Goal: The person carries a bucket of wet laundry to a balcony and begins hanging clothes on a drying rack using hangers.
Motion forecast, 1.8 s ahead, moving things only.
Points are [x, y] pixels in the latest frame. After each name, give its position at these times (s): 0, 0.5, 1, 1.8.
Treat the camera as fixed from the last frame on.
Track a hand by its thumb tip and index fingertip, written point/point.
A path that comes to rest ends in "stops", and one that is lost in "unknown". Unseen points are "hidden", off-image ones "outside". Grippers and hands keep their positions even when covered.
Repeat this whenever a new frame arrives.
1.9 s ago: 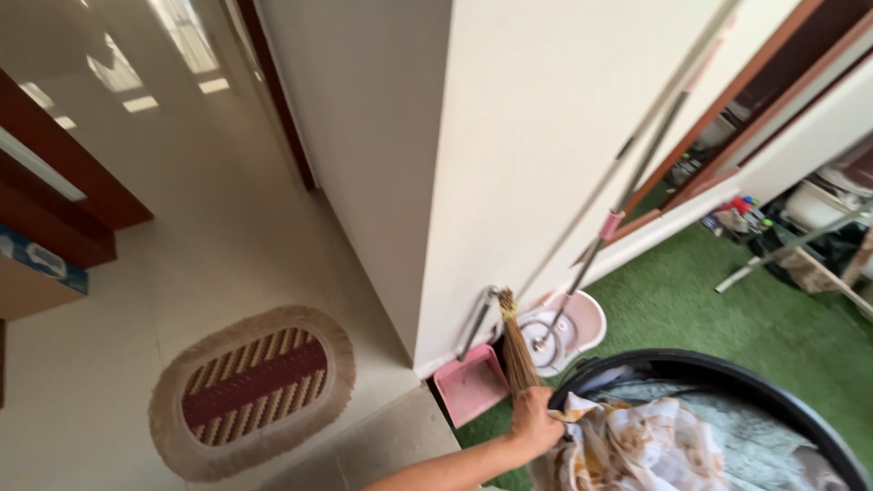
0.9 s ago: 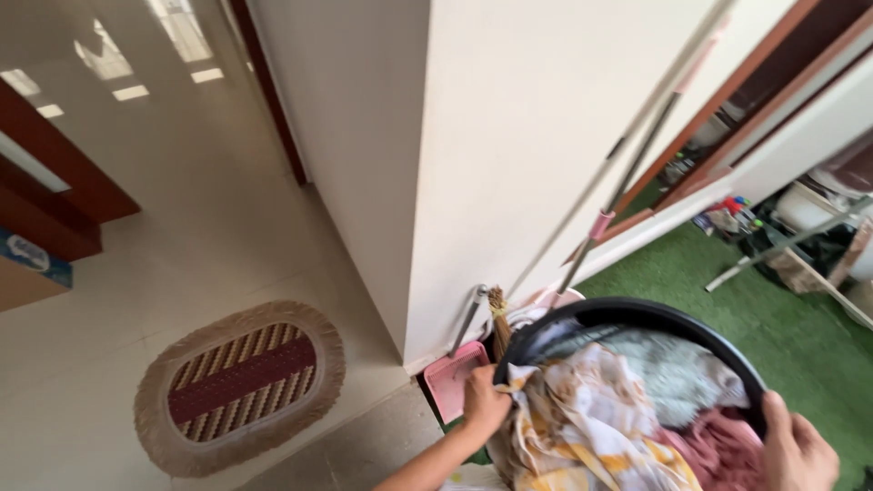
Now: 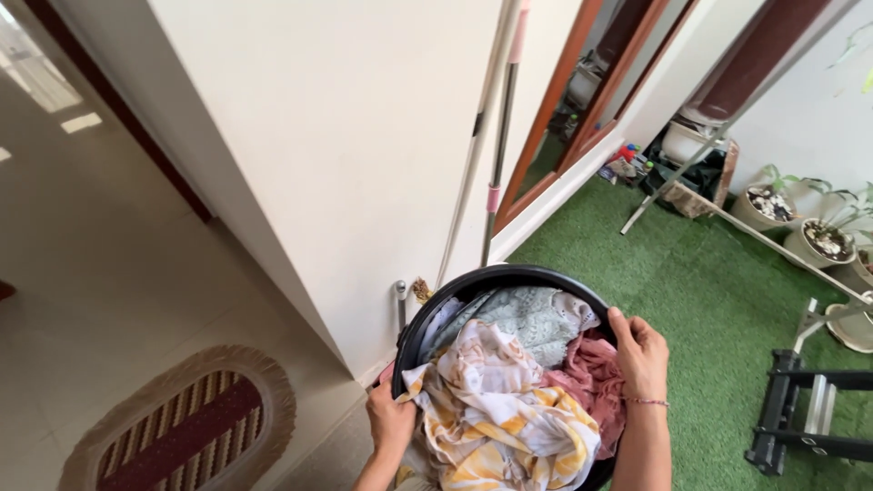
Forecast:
black laundry basin: [507, 382] [492, 385] [473, 383] [561, 389]
white and yellow floral shirt: [494, 416] [478, 413] [462, 408] [541, 420]
left hand: [406, 389]/[407, 375] [393, 391]/[389, 384] [382, 409]/[381, 389] [456, 378]/[456, 368]
right hand: [616, 312]/[621, 342] [595, 322]/[599, 350] [568, 321]/[577, 348] [681, 337]/[690, 365]

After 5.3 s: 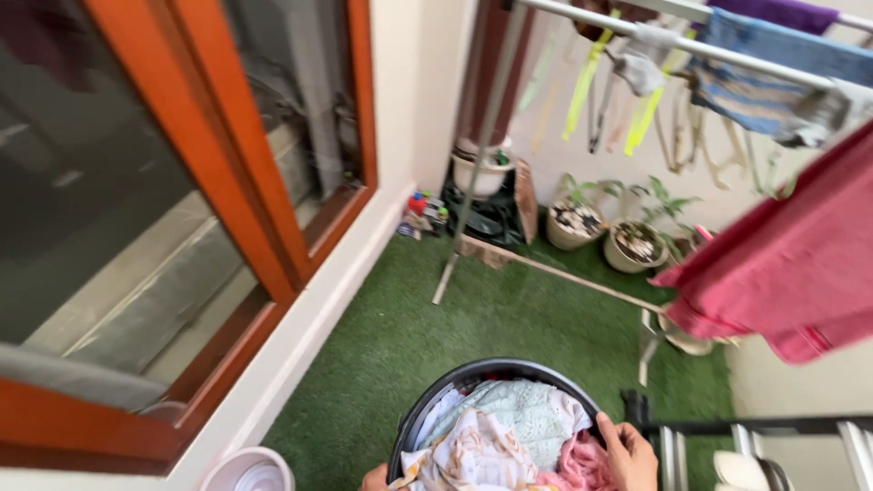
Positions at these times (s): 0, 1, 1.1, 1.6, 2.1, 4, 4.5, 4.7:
black laundry basin: [502, 447] [579, 466] [580, 462] [588, 450] [626, 425] [423, 332] stops
white and yellow floral shirt: [471, 458] [540, 446] [541, 438] [558, 419] [606, 399] [413, 319] stops
left hand: [414, 483]/[410, 454] [485, 392]/[482, 388] [486, 385]/[483, 381] [519, 364]/[513, 360] [565, 359]/[555, 356] [389, 321]/[374, 307] unknown
right hand: [604, 418]/[607, 444] outside outside [732, 477]/outside [750, 450]/[738, 466] unknown

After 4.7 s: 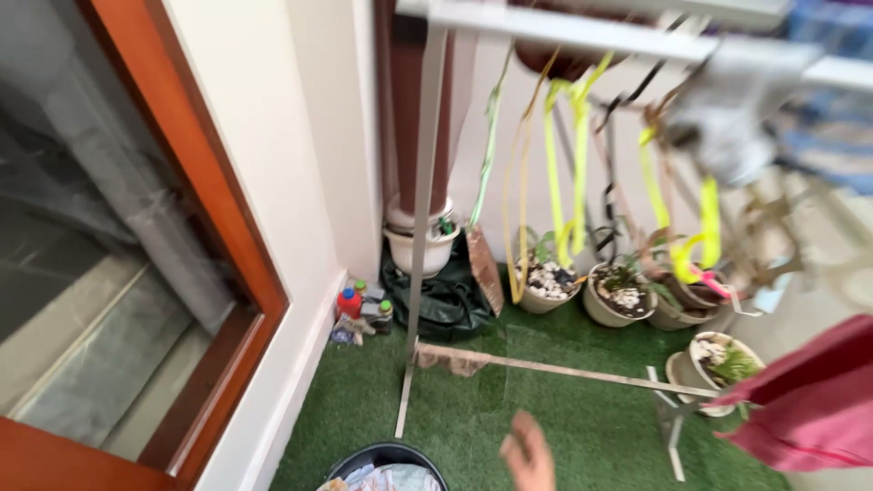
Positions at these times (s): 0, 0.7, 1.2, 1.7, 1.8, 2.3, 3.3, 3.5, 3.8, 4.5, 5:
white and yellow floral shirt: [357, 483] [357, 483] [357, 483] [357, 483] [357, 483] [357, 483] outside outside [313, 486] [348, 468] [293, 481]
small light gray cloth: [734, 109] [697, 175] outside hidden hidden hidden hidden hidden hidden hidden hidden
right hand: [504, 444]/[521, 415] [671, 124]/[682, 75] outside [599, 360]/[596, 337] [536, 406]/[526, 391] outside outside [315, 489]/[310, 488] [258, 458]/[253, 462] [399, 345]/[401, 328] outside

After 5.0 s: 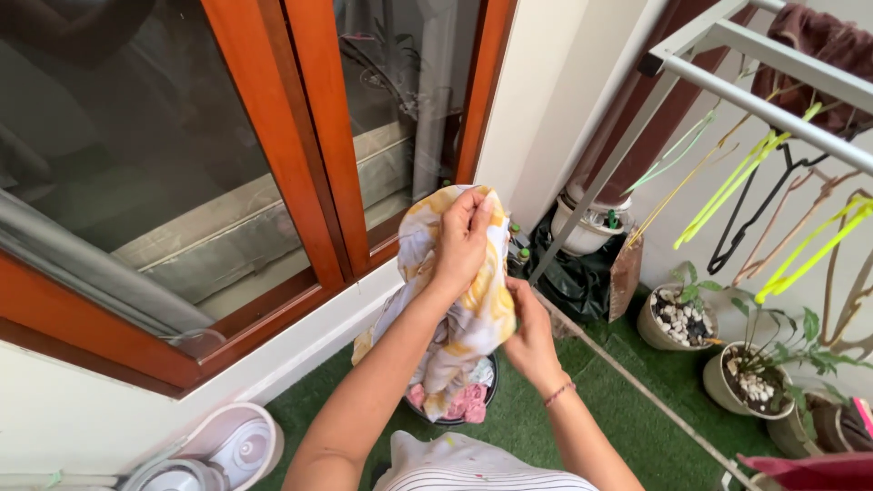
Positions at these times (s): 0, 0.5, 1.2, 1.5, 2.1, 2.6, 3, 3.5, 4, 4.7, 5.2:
white and yellow floral shirt: [453, 293] [522, 293] [573, 267] [593, 268] [550, 293] [526, 320] [529, 277] [550, 290] [547, 320] [556, 300] [593, 302]
left hand: [487, 202]/[489, 211] [523, 237]/[510, 214] [504, 234]/[514, 209] [526, 224]/[506, 208] [581, 234]/[583, 244] [586, 160]/[572, 179] [548, 154]/[521, 174] [482, 228]/[499, 212] [502, 220]/[511, 205] [504, 259]/[514, 240] [482, 251]/[490, 236]
right hand: [480, 322]/[494, 287] [563, 234]/[559, 238] [681, 142]/[680, 148] [674, 131]/[670, 141] [612, 172]/[609, 173] [547, 273]/[562, 246] [629, 212]/[609, 207] [689, 181]/[668, 172] [669, 236]/[663, 226] [699, 220]/[687, 215] [778, 224]/[769, 214]

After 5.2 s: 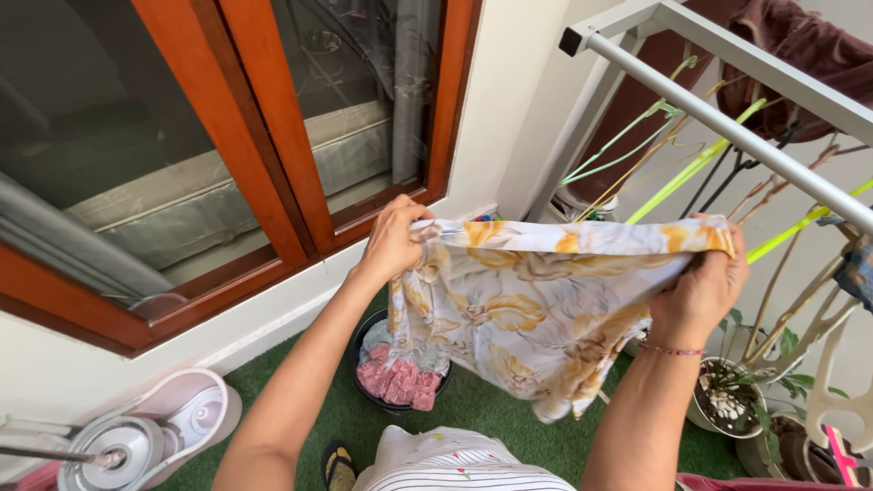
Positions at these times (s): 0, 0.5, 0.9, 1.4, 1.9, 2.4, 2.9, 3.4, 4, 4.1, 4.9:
white and yellow floral shirt: [532, 300] [511, 298] [463, 294] [495, 315] [490, 323] [446, 317] [446, 277] [445, 275] [449, 266] [446, 262] [433, 260]
neon yellow hanger with bow: [682, 177] [682, 177] [682, 177] [682, 177] [682, 177] [682, 177] [684, 179] [691, 169] [617, 322] [613, 344] [527, 361]
left hand: [418, 235]/[427, 221] [431, 241]/[450, 233] [404, 206]/[409, 204] [410, 244]/[411, 243] [428, 244]/[437, 255] [472, 214]/[458, 237] [464, 189]/[438, 210] [465, 171]/[430, 202] [453, 198]/[439, 182] [445, 192]/[435, 180] [447, 210]/[453, 191]
right hand: [714, 234]/[704, 222] [673, 239]/[658, 234] [581, 305]/[573, 288] [641, 267]/[627, 266] [623, 272]/[607, 269] [643, 208]/[665, 200] [672, 166]/[696, 155] [675, 160]/[694, 150] [600, 286]/[610, 275] [597, 313]/[604, 307] [538, 313]/[540, 313]

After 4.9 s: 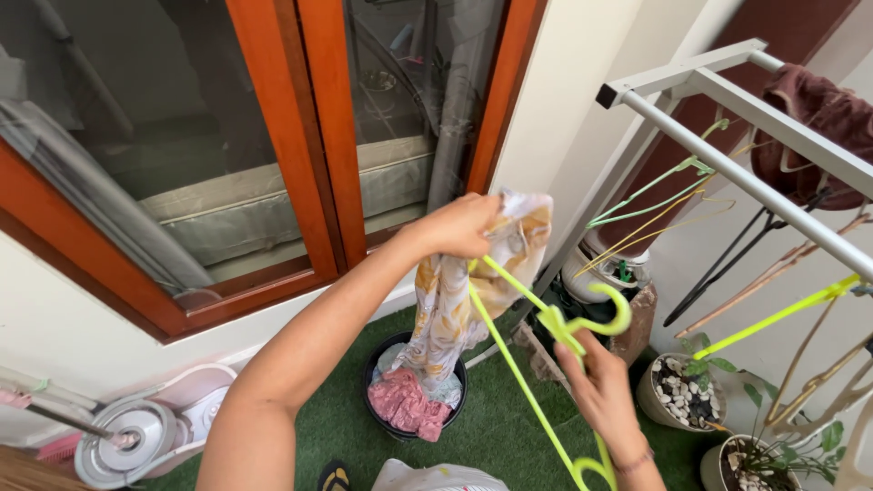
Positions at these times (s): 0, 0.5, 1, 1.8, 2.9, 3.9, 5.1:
white and yellow floral shirt: [464, 284] [449, 306] [456, 317] [443, 270] [478, 263] [507, 244] [476, 254]
neon yellow hanger with bow: [546, 348] [515, 298] [537, 315] [543, 250] [464, 176] [502, 142] [491, 134]
left hand: [482, 239]/[490, 222] [518, 261]/[502, 241] [525, 253]/[520, 235] [507, 172]/[505, 164] [436, 111]/[417, 97] [470, 125]/[452, 129] [463, 102]/[443, 104]
right hand: [561, 347]/[563, 347] [550, 295]/[539, 292] [501, 313]/[504, 285] [481, 316]/[480, 313] [694, 204]/[678, 196] [500, 268]/[519, 214] [596, 133]/[592, 137]

